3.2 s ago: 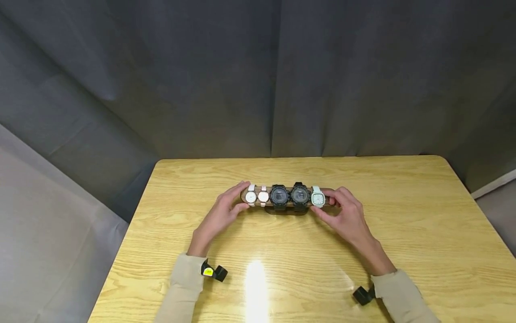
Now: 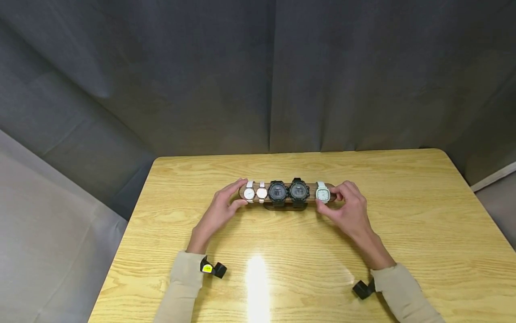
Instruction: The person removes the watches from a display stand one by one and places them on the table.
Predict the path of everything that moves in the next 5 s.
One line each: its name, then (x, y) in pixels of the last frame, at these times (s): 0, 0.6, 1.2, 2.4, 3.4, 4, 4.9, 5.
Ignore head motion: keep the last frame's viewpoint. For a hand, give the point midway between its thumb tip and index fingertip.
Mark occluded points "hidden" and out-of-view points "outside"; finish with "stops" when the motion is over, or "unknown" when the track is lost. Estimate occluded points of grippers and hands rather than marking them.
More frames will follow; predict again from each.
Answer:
mint green digital watch: (322, 194) (325, 193) (327, 193) (333, 191) (356, 183) (355, 188) stops
right hand: (330, 197) (332, 197) (334, 197) (341, 192) (362, 185) stops

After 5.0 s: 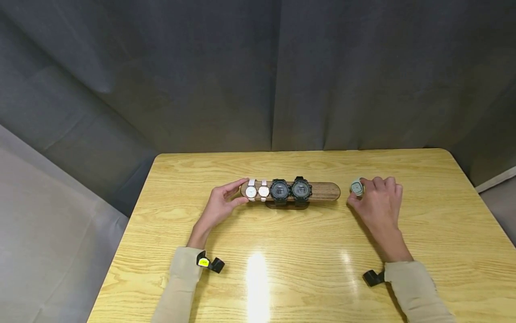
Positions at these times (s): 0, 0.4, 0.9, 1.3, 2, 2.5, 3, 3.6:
right hand: (365, 186) (364, 188) (365, 190) (364, 192) (356, 184) (350, 182) (331, 190) (317, 194)

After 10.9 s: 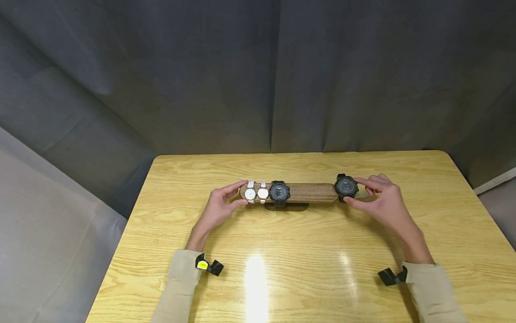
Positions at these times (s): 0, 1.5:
black sports watch: (346, 187) (386, 184)
right hand: (355, 192) (393, 189)

